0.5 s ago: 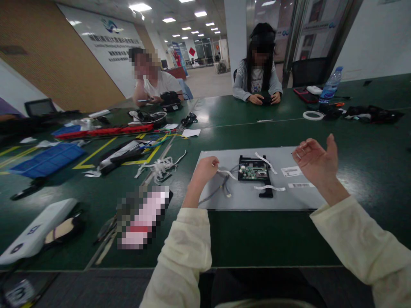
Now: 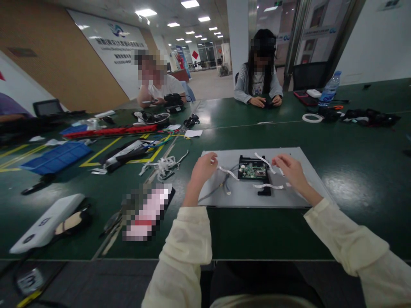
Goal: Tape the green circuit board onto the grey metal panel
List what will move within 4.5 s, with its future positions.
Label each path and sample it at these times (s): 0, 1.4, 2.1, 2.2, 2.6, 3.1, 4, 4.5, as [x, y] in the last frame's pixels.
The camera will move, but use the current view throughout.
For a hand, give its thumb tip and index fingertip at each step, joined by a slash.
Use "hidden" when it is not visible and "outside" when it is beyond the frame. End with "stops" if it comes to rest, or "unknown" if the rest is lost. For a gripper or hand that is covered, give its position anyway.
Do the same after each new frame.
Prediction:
left hand: [215, 162]/[218, 158] [221, 193]/[219, 180] [219, 195]/[225, 184] [218, 196]/[224, 185] [214, 194]/[219, 186] [212, 193]/[217, 188] [260, 176]/[263, 164] [261, 174]/[258, 164]
right hand: [275, 159]/[272, 163] [261, 181]/[257, 170] [259, 188]/[255, 172] stops

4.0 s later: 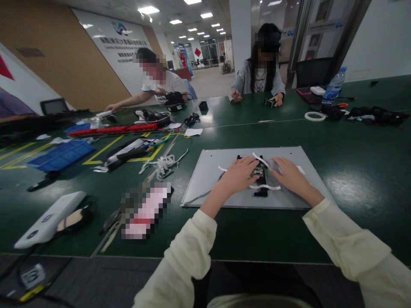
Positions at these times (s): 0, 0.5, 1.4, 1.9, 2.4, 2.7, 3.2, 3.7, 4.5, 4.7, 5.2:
left hand: [258, 177]/[262, 164] [260, 175]/[257, 164] [259, 176]/[254, 165] [260, 176]/[254, 165] [260, 176]/[253, 165] [260, 176]/[254, 165] [248, 163]/[249, 154] [246, 163]/[249, 153] [245, 163]/[248, 153] [245, 162]/[248, 152] [249, 163]/[254, 157]
right hand: [271, 170]/[270, 160] [269, 174]/[268, 162] [269, 179]/[266, 165] [266, 168]/[267, 169] [266, 161]/[267, 163] [266, 161]/[265, 158] [264, 159]/[260, 156] [262, 159]/[259, 156] [261, 162]/[258, 159] stops

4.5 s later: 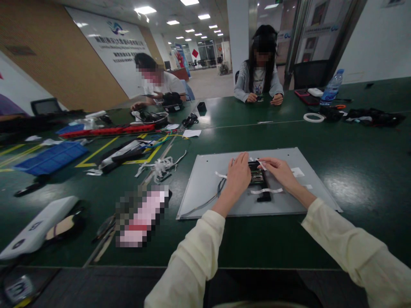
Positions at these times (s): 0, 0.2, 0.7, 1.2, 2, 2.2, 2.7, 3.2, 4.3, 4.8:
white tape strip: [266, 190] [266, 190] [266, 190] [266, 190] [266, 190] [266, 190] [266, 190] [266, 190] [265, 190] [268, 182]
left hand: [247, 165]/[250, 155] [246, 164]/[249, 154] [250, 165]/[255, 158] [250, 168]/[255, 162] [250, 169]/[255, 163] [253, 167]/[256, 161] [257, 168]/[257, 159] [259, 170]/[261, 166] [258, 171]/[261, 166] [266, 173]/[268, 175]
right hand: [262, 164]/[259, 160] [262, 164]/[258, 160] [263, 165]/[258, 162] [268, 169]/[263, 166] [267, 173]/[268, 168] [271, 175]/[270, 168] [271, 175]/[262, 172] [270, 175]/[263, 173] [272, 191]/[273, 191] [274, 183]/[272, 184]

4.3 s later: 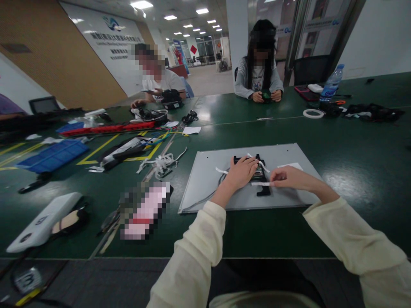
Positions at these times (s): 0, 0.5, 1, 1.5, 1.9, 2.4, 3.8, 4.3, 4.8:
white tape strip: [264, 184] [267, 176] [266, 178] [264, 181] [264, 182] [264, 181] [262, 182] [262, 182] [256, 186]
left hand: [257, 166]/[260, 161] [265, 167]/[267, 170] [261, 176]/[256, 185] [258, 179]/[255, 183] [258, 182]/[252, 184] [250, 183]/[247, 186] [217, 166]/[212, 169] [217, 163]/[215, 164] [216, 161]/[213, 153]
right hand: [271, 185]/[272, 185] [273, 177]/[271, 179] [274, 174]/[269, 172] [270, 178]/[268, 175] [271, 178]/[272, 175] [277, 177]/[276, 174] [271, 174]/[270, 173] [270, 173]/[269, 172] [251, 175]/[247, 166]

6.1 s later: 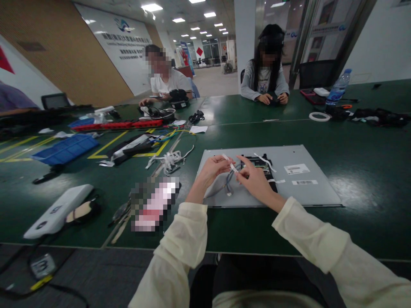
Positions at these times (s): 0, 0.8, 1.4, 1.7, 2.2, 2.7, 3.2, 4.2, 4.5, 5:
grey metal panel: [261, 176] [261, 176] [261, 176] [261, 176] [261, 176] [261, 176] [261, 174] [284, 171] [315, 171] [348, 175]
green circuit board in black frame: [256, 168] [256, 168] [256, 168] [256, 168] [256, 168] [256, 168] [257, 167] [274, 158] [299, 156] [332, 157]
white tape strip: [265, 161] [265, 161] [265, 161] [265, 161] [265, 161] [265, 161] [265, 159] [286, 155] [314, 156] [352, 160]
white tape strip: [273, 181] [273, 181] [273, 181] [273, 181] [273, 181] [273, 181] [271, 179] [283, 173] [305, 170] [335, 175]
white tape strip: [230, 163] [232, 169] [232, 172] [232, 172] [233, 174] [232, 174] [233, 171] [251, 155] [276, 148] [310, 144]
grey cable bundle: [227, 182] [227, 182] [227, 182] [227, 182] [227, 182] [227, 182] [226, 181] [237, 165] [261, 153] [292, 146]
left hand: [232, 162]/[232, 161] [231, 164]/[230, 169] [233, 168]/[229, 171] [232, 168]/[227, 170] [230, 165]/[225, 164] [226, 162]/[224, 163] [220, 158]/[220, 160] [218, 157]/[218, 159] [219, 158]/[219, 159] [222, 160]/[222, 161]
right hand: [237, 174]/[235, 158] [236, 181]/[231, 180] [235, 185]/[231, 184] [234, 188]/[230, 185] [234, 191]/[232, 192] [234, 192]/[233, 192] [227, 215]/[217, 205] [240, 179]/[232, 169] [259, 164]/[255, 155] [288, 152]/[283, 146]

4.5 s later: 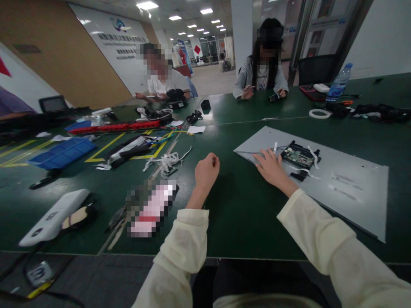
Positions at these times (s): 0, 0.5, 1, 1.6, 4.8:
grey metal panel: [316, 172] [350, 175] [348, 175] [362, 172] [367, 166]
green circuit board in black frame: [299, 157] [333, 157] [333, 157] [350, 153] [338, 134]
white tape strip: [314, 156] [354, 159] [353, 160] [372, 154] [366, 130]
white tape strip: [305, 171] [336, 175] [336, 175] [351, 169] hidden
white tape strip: [275, 148] [310, 144] [309, 145] [326, 141] hidden
grey cable bundle: [260, 153] [292, 146] [293, 146] [310, 140] hidden
left hand: [217, 159]/[217, 161] [220, 161]/[220, 162] [221, 163]/[220, 163] [223, 164]/[222, 165] [225, 168]/[225, 171]
right hand: [258, 164]/[254, 156] [288, 152]/[283, 146] [275, 160]/[275, 154] [287, 154]/[293, 146] [358, 136]/[349, 140]

